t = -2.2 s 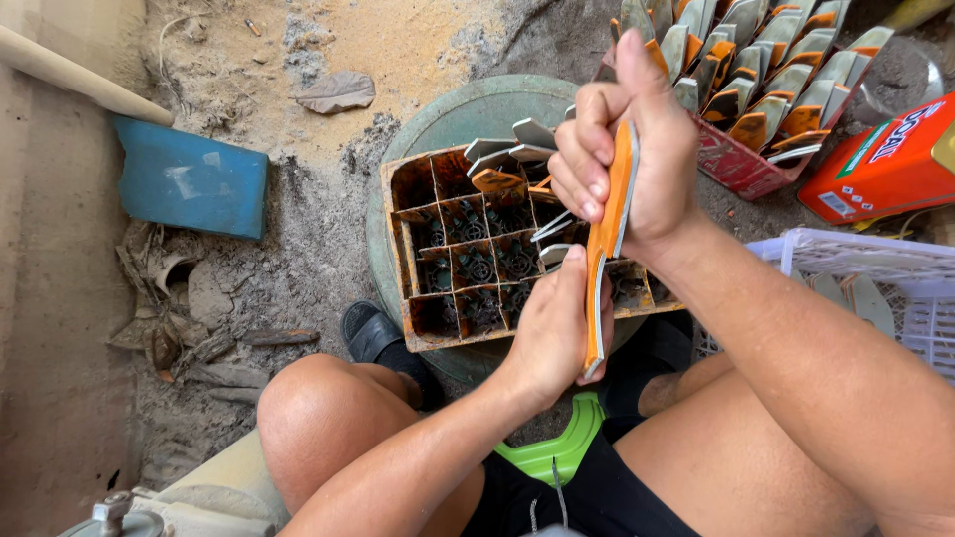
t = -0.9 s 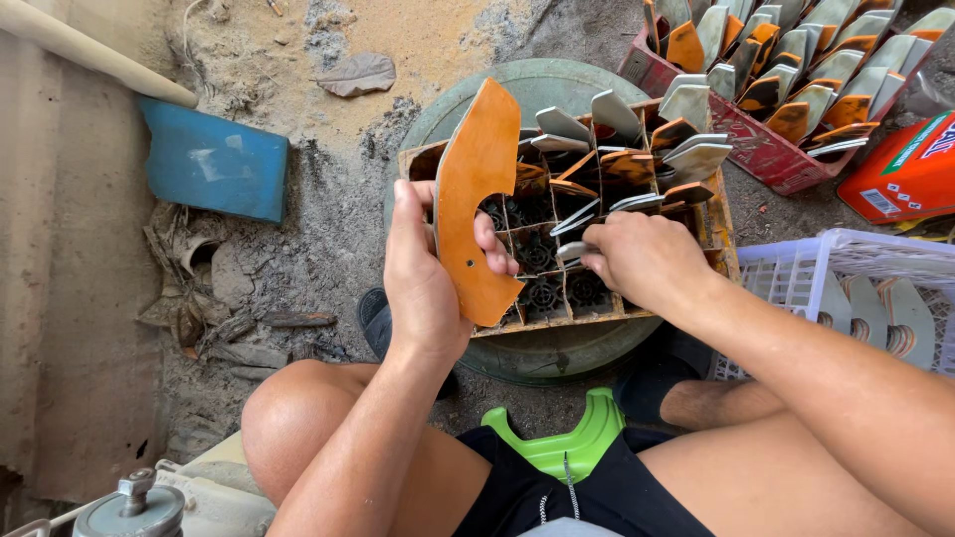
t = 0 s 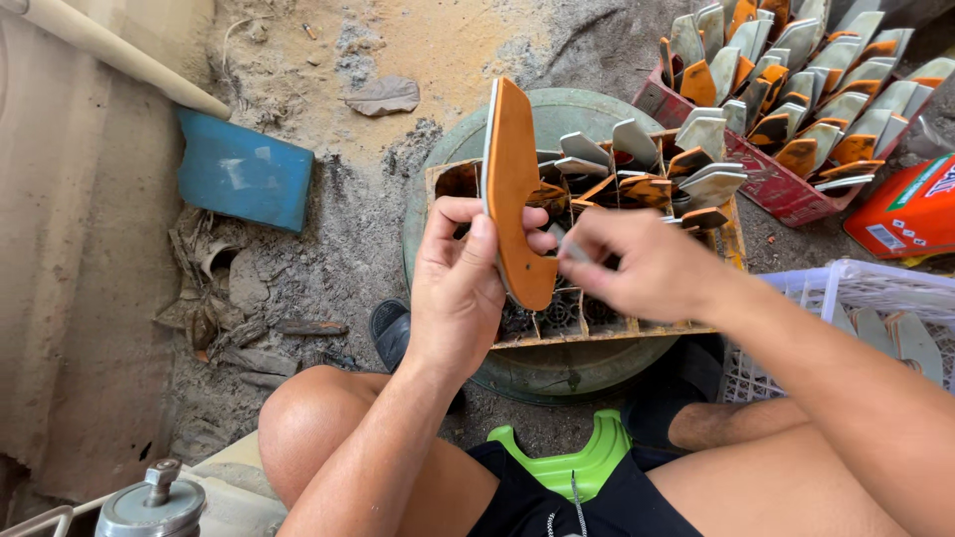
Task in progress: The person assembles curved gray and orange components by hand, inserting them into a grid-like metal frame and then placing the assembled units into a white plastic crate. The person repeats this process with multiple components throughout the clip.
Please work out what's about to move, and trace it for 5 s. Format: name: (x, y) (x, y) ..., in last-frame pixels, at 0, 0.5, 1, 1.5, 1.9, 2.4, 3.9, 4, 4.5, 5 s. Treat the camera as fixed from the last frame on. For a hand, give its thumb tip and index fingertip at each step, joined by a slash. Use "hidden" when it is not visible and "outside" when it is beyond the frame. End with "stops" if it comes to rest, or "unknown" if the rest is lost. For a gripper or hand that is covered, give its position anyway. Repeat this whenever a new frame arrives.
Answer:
orange and gray curved plate pair: (509, 191) (552, 197) (582, 185) (620, 195) (620, 197) (607, 220) (637, 228) (627, 226) (627, 235) (617, 248)
gray curved plate: (570, 246) (678, 186) (636, 204) (617, 192) (619, 196) (609, 218) (612, 232) (614, 228) (622, 235) (613, 248)
left hand: (478, 220)/(490, 215) (541, 253)/(531, 231) (577, 256)/(562, 231) (596, 270)/(585, 243) (602, 269)/(589, 241) (595, 259)/(586, 234) (604, 274)/(619, 242) (605, 273)/(613, 239) (610, 279)/(613, 236) (609, 282)/(622, 267)
right hand: (577, 274)/(581, 265) (697, 155)/(656, 109) (609, 203)/(619, 139) (601, 205)/(615, 143) (603, 206)/(615, 132) (627, 174)/(611, 143) (655, 175)/(689, 133) (646, 180)/(680, 122) (633, 195)/(624, 139) (598, 261)/(612, 112)

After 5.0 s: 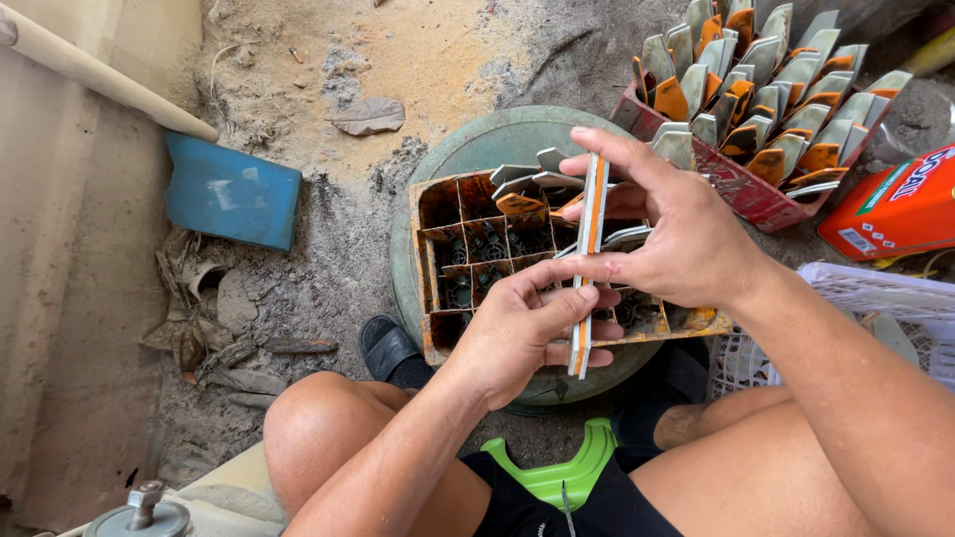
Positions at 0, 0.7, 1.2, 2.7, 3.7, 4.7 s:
orange and gray curved plate pair: (592, 254) (582, 253) (601, 262) (602, 216) (615, 242) (638, 226)
gray curved plate: (583, 254) (574, 253) (590, 262) (594, 239) (607, 242) (624, 217)
left hand: (587, 287)/(600, 272) (585, 288)/(600, 268) (599, 293)/(606, 273) (552, 267)/(532, 223) (588, 268)/(618, 292) (626, 363)/(625, 254)
right hand: (575, 267)/(579, 125) (563, 271)/(558, 134) (589, 217)/(567, 191) (628, 282)/(595, 206) (615, 173)/(607, 167) (664, 178)/(632, 147)

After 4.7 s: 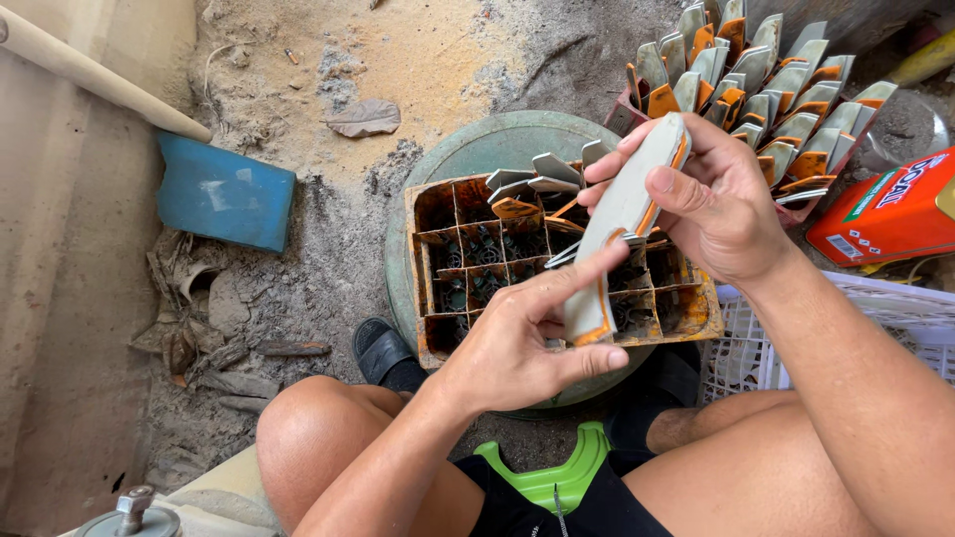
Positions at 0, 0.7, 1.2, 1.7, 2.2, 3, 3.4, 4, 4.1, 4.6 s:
orange and gray curved plate pair: (633, 227) (632, 222) (630, 238) (620, 234) (614, 239) (610, 235) (606, 233) (620, 230) (623, 229) (625, 237)
gray curved plate: (619, 218) (621, 213) (616, 223) (609, 217) (602, 224) (602, 231) (593, 225) (604, 218) (605, 220) (610, 230)
left hand: (621, 363)/(619, 254) (605, 336)/(625, 255) (592, 278)/(596, 278) (587, 274)/(592, 258) (590, 271)/(594, 270) (570, 250)/(601, 287) (562, 248)/(593, 286) (568, 246)/(597, 272) (579, 247)/(602, 255) (613, 262)/(623, 258)
right hand: (659, 180)/(627, 149) (650, 188)/(634, 150) (641, 206)/(618, 166) (625, 212)/(609, 158) (616, 207)/(606, 167) (620, 173)/(606, 160) (614, 184)/(586, 144) (655, 160)/(599, 165) (654, 157)/(603, 165) (649, 180)/(612, 183)

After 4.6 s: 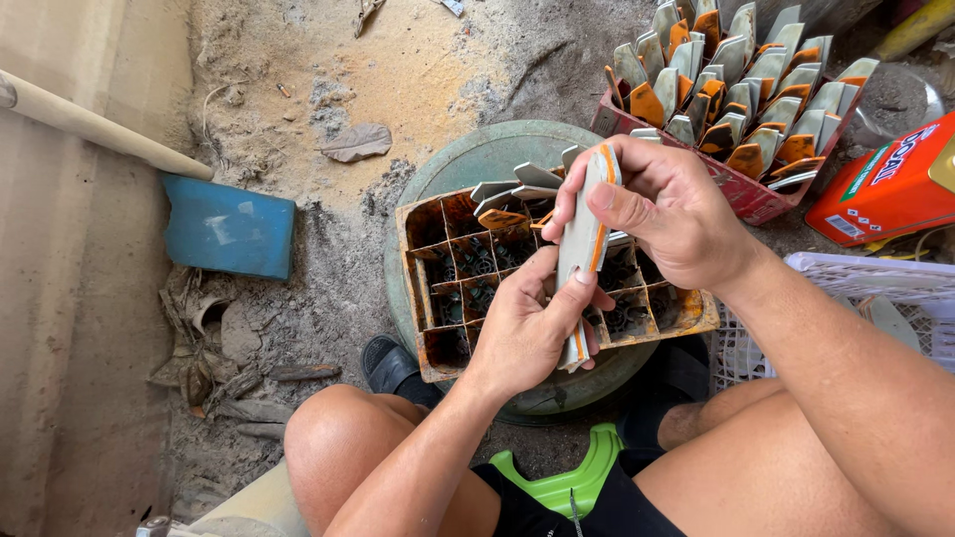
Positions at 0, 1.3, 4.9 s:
orange and gray curved plate pair: (594, 251) (631, 250) (911, 310)
gray curved plate: (579, 245) (623, 249) (917, 302)
left hand: (587, 275)/(600, 269) (572, 241)/(612, 303) unknown
right hand: (601, 198)/(574, 201) (674, 80)/(613, 198) (828, 344)/(865, 336)

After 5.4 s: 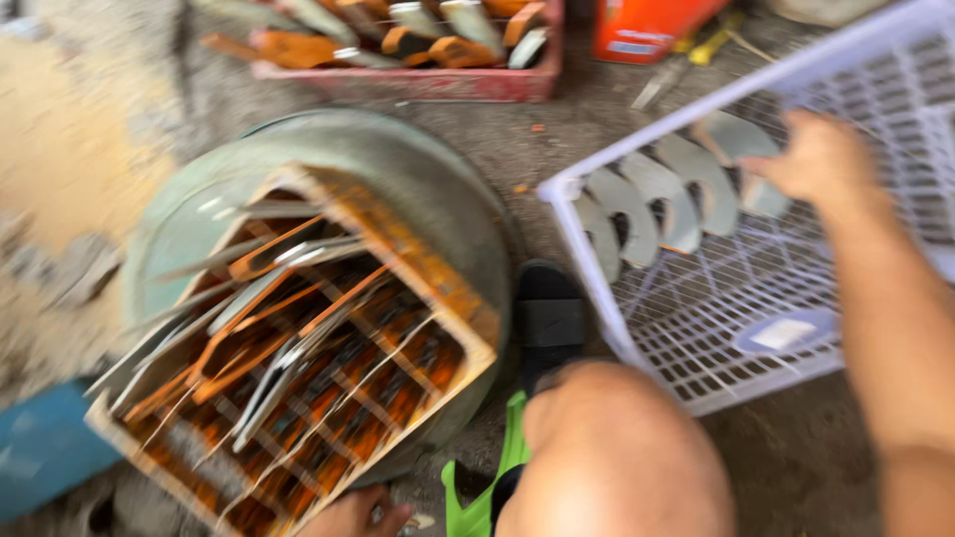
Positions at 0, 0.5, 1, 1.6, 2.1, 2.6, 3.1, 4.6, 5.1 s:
orange and gray curved plate pair: hidden (302, 348) (277, 360) (255, 372) (236, 378) (194, 436) outside outside outside
left hand: (408, 504)/(388, 512) outside outside outside outside outside outside outside outside
right hand: (742, 172)/(791, 120) (614, 201)/(637, 154) (221, 455)/(217, 431) (281, 405)/(269, 397) (254, 405)/(258, 399) (210, 462)/(190, 463) outside outside outside

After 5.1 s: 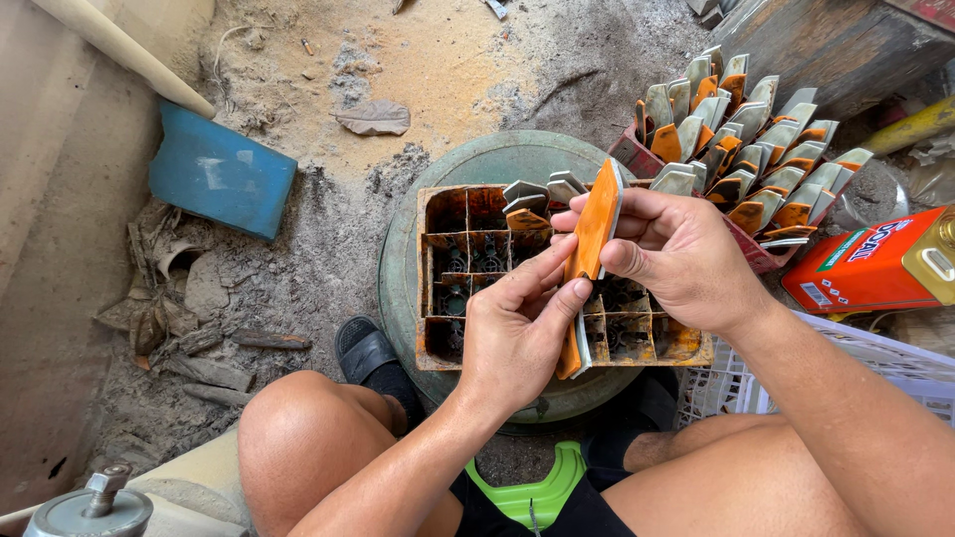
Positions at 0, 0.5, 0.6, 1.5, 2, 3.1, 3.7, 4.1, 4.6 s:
orange and gray curved plate pair: (592, 254) (592, 259) (594, 262) (602, 266) (610, 264) (614, 266) (622, 285) (624, 261) (659, 263)
left hand: (583, 287)/(573, 237) (590, 290)/(584, 238) (590, 291)/(582, 251) (597, 303)/(596, 255) (575, 289)/(579, 277) (582, 296)/(615, 317) (600, 282)/(624, 343) (588, 262)/(611, 316) (556, 243)/(633, 316)
right hand: (609, 248)/(576, 204) (603, 264)/(593, 169) (594, 287)/(603, 150) (617, 229)/(590, 187) (625, 229)/(593, 190) (627, 246)/(600, 193) (619, 123)/(621, 210) (678, 97)/(638, 197) (820, 66)/(691, 190)

